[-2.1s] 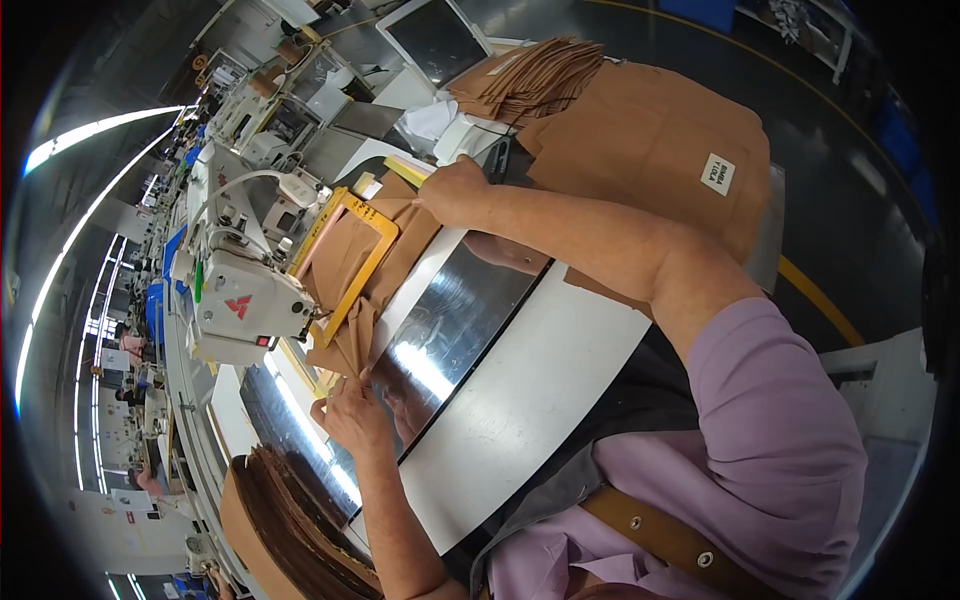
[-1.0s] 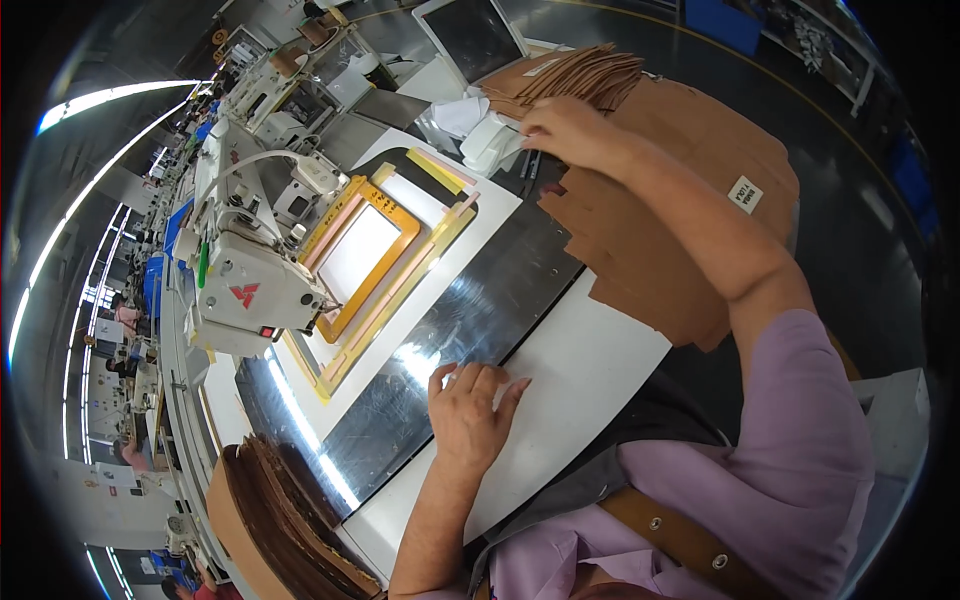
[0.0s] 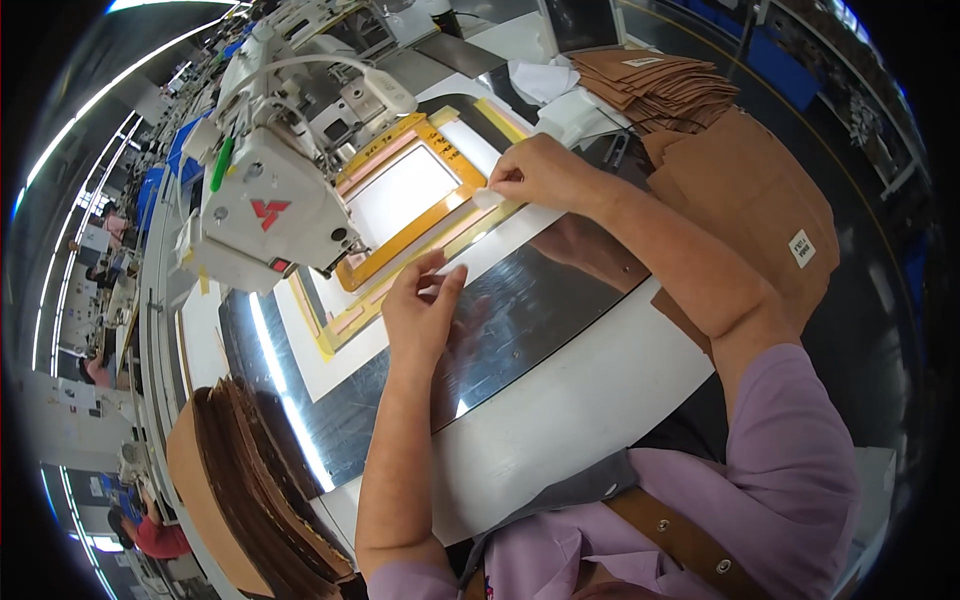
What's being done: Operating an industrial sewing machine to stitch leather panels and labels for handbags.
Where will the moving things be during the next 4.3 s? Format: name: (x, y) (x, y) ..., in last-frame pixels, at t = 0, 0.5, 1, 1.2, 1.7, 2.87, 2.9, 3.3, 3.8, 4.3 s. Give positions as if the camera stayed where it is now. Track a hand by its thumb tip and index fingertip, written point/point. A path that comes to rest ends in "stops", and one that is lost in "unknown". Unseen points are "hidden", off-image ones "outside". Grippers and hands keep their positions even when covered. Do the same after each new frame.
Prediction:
thin translucent white strip: (483, 199) (409, 269) (414, 252) hidden hidden hidden hidden hidden hidden hidden
large plain brown panel: (207, 495) (207, 495) (207, 495) (207, 495) (207, 495) (207, 495) (207, 495) (198, 478) (201, 471) (483, 410)
left hand: (453, 265)/(449, 274) (382, 282)/(379, 296) (444, 295)/(398, 259) (444, 289)/(393, 256) (444, 287)/(390, 258) (288, 347)/(268, 362) (250, 369)/(241, 387) (223, 492)/(217, 492) (161, 440)/(166, 436) (430, 465)/(417, 441)
right hand: (502, 189)/(499, 184) (457, 298)/(440, 254) (453, 293)/(438, 234) (451, 285)/(438, 228) (453, 276)/(449, 224) (500, 202)/(521, 153) (505, 196)/(527, 149) (505, 184)/(520, 147) (425, 334)/(426, 339) (463, 287)/(421, 308)

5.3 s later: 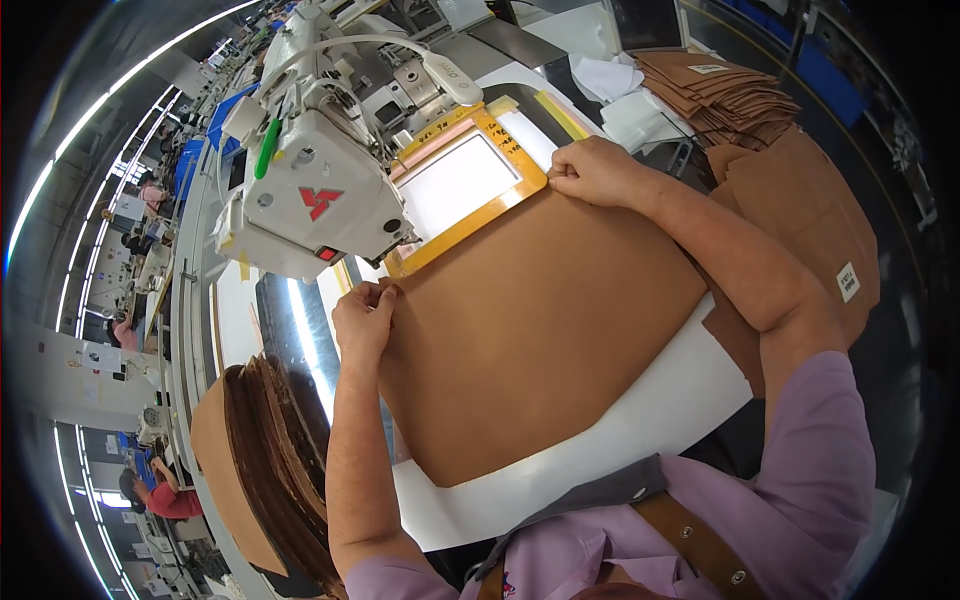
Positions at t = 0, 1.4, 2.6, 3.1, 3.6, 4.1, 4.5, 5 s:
large plain brown panel: (533, 330) (462, 197) (461, 195) (457, 192) (466, 187) (469, 193) (474, 188) (474, 184)
left hand: (389, 288)/(386, 298) (412, 302)/(375, 275) (396, 326)/(371, 292) (410, 342)/(384, 303) (366, 267)/(359, 267) (356, 283)/(346, 268) (395, 326)/(376, 292) (378, 331)/(382, 317)
right hand: (558, 183)/(569, 184) (576, 179)/(568, 138) (587, 225)/(567, 173) (585, 231)/(570, 180) (586, 221)/(569, 168) (579, 210)/(576, 158) (589, 199)/(585, 153) (597, 199)/(595, 174)

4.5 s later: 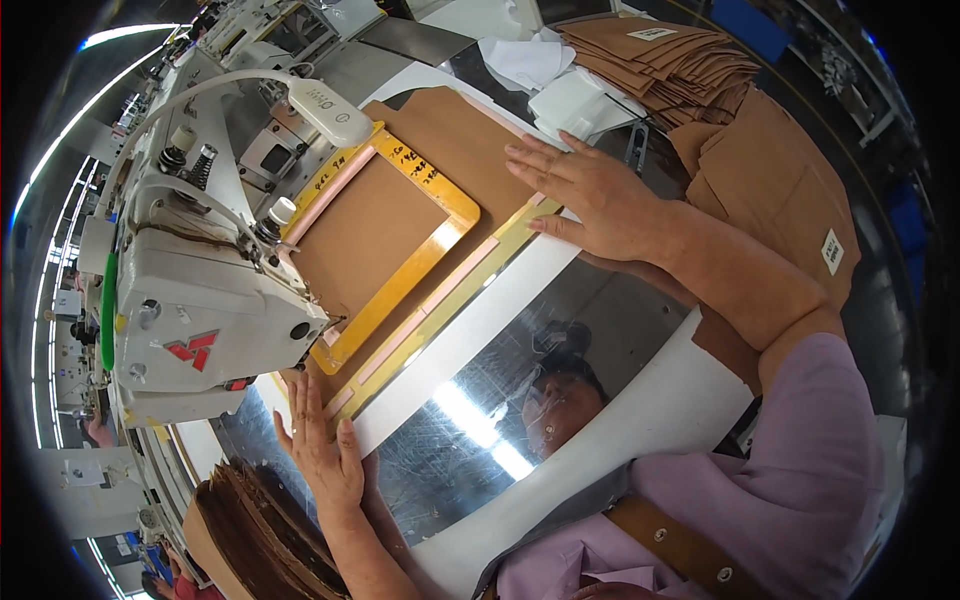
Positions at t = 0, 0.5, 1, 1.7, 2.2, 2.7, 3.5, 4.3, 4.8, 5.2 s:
large plain brown panel: (390, 240) (389, 234) (368, 244) (387, 243) (379, 237) (373, 238) (375, 250) (382, 237) stops
small brown pocket piece with BIMBA Y LOLA label: (636, 37) (636, 37) (636, 37) (636, 37) (636, 37) (636, 37) (636, 37) (636, 37) (615, 36) (597, 40)
left hand: (346, 417)/(314, 380) (329, 423)/(329, 405) (325, 414)/(318, 401) (353, 403)/(304, 366) (351, 403)/(294, 375) (350, 422)/(325, 390) (321, 415)/(317, 411) (354, 442)/(318, 411) (356, 471)/(327, 448) (359, 477)/(334, 456)
right hand: (533, 219)/(518, 161) (543, 219)/(535, 186) (554, 196)/(541, 184) (562, 199)/(537, 164) (554, 211)/(531, 170) (551, 224)/(521, 169) (546, 221)/(515, 159) (522, 214)/(504, 161) (596, 65)/(606, 55) (616, 23)/(618, 27)

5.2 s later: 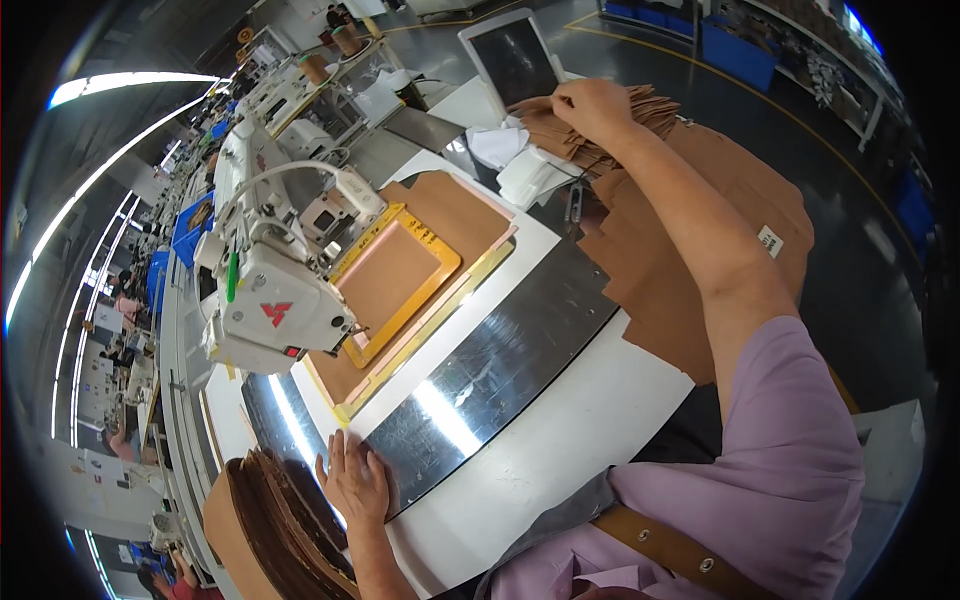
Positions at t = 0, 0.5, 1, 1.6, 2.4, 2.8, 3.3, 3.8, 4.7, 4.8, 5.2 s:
small brown pocket piece with BIMBA Y LOLA label: (547, 120) (469, 341) (431, 304) (393, 288) (399, 284) (398, 285) (388, 312) (394, 318) (392, 314) stops
left hand: (369, 454)/(352, 435) (435, 345)/(405, 322) (340, 350)/(339, 344) (324, 292)/(328, 297) (340, 298)/(332, 299) (333, 295)/(326, 299) (341, 295)/(338, 293) (366, 343)/(362, 331) (388, 357)/(374, 335) (400, 360)/(383, 333) (428, 341)/(388, 324)
right hand: (556, 104)/(562, 106) (432, 337)/(431, 321) (397, 278)/(398, 274) (396, 236)/(403, 231) (409, 227)/(409, 224) (408, 224)/(406, 222) (373, 306)/(366, 281) (366, 313)/(354, 290) (365, 315)/(353, 287) (366, 315)/(351, 287) (370, 307)/(355, 280)

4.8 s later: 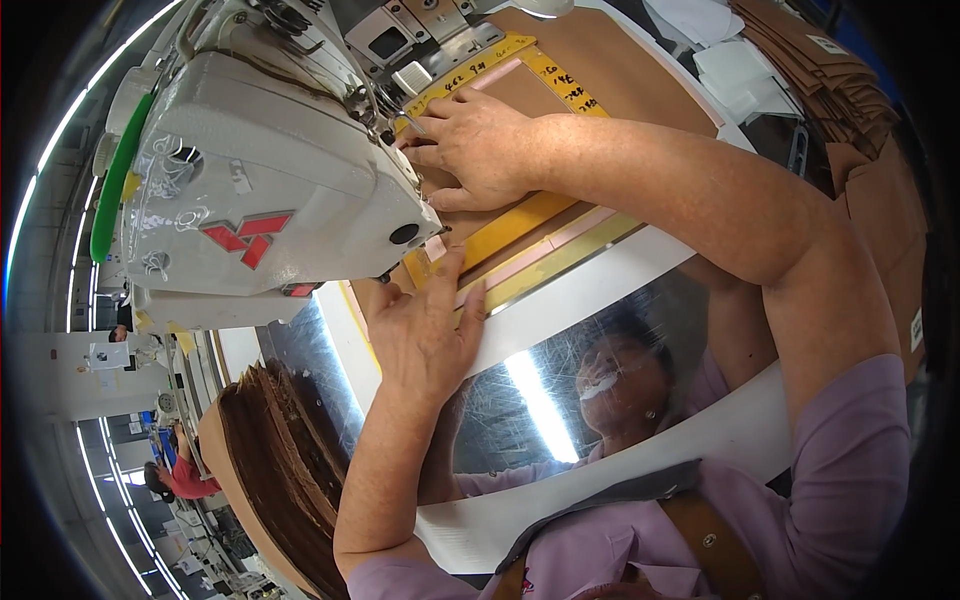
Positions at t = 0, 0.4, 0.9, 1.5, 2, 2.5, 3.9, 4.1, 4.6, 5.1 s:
large plain brown panel: (622, 90) (622, 90) (622, 90) (603, 62) (594, 60) (635, 88) (679, 136) (687, 132) (686, 130) (678, 134)
small brown pocket piece with BIMBA Y LOLA label: (480, 214) (490, 206) (492, 194) (494, 184) (493, 176) (520, 211) (537, 257) (541, 251) (541, 252) (535, 257)
left hand: (481, 288)/(460, 243) (534, 271)/(469, 226) (533, 269)/(460, 224) (532, 259)/(459, 226) (528, 267)/(466, 230) (529, 324)/(481, 278) (542, 318)/(495, 246) (544, 317)/(491, 244) (548, 317)/(509, 239) (541, 325)/(490, 251)
right hand: (431, 202)/(410, 154) (439, 191)/(417, 144) (443, 198)/(420, 142) (449, 197)/(420, 142) (436, 177)/(422, 146) (460, 190)/(432, 173) (574, 273)/(547, 204) (584, 272)/(560, 188) (567, 271)/(553, 179) (557, 273)/(544, 182)

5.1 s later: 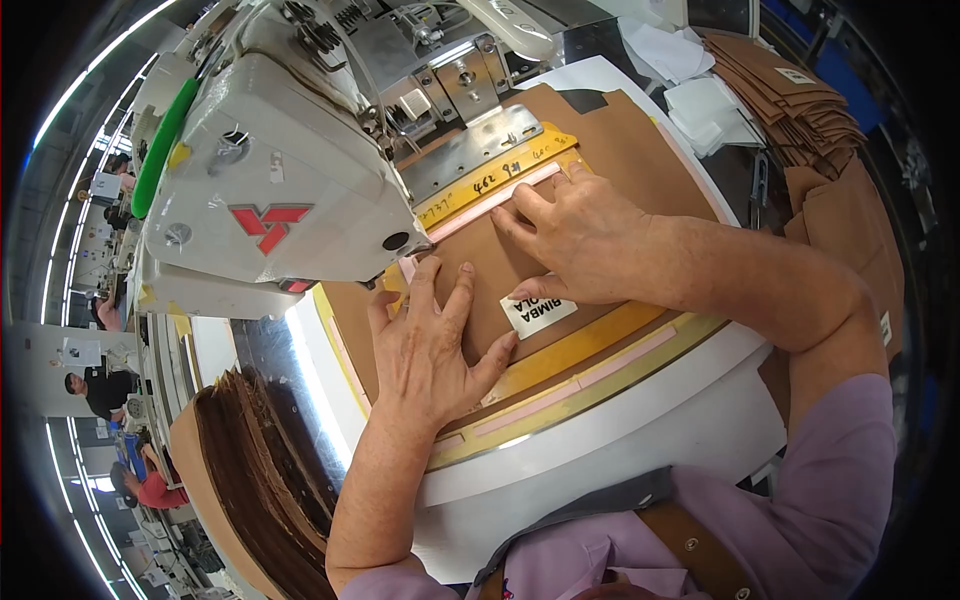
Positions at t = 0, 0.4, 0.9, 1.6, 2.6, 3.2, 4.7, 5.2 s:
large plain brown panel: (638, 165) (605, 165) (571, 157) (548, 168) (555, 211) (559, 210) (521, 170) (499, 149)
small brown pocket piece with BIMBA Y LOLA label: (502, 277) (487, 288) (473, 295) (471, 306) (457, 313) (461, 313) (430, 274) (405, 262)
left hand: (506, 341)/(461, 271) (479, 348)/(430, 286) (460, 354)/(405, 299) (450, 340)/(403, 300) (520, 307)/(496, 242) (517, 325)/(507, 267) (496, 311)/(488, 265) (481, 304)/(456, 248)
right hand: (522, 293)/(514, 209) (508, 303)/(506, 215) (533, 298)/(517, 216) (546, 307)/(517, 243) (576, 359)/(567, 330) (576, 358)/(577, 335) (540, 297)/(509, 262) (518, 259)/(492, 223)

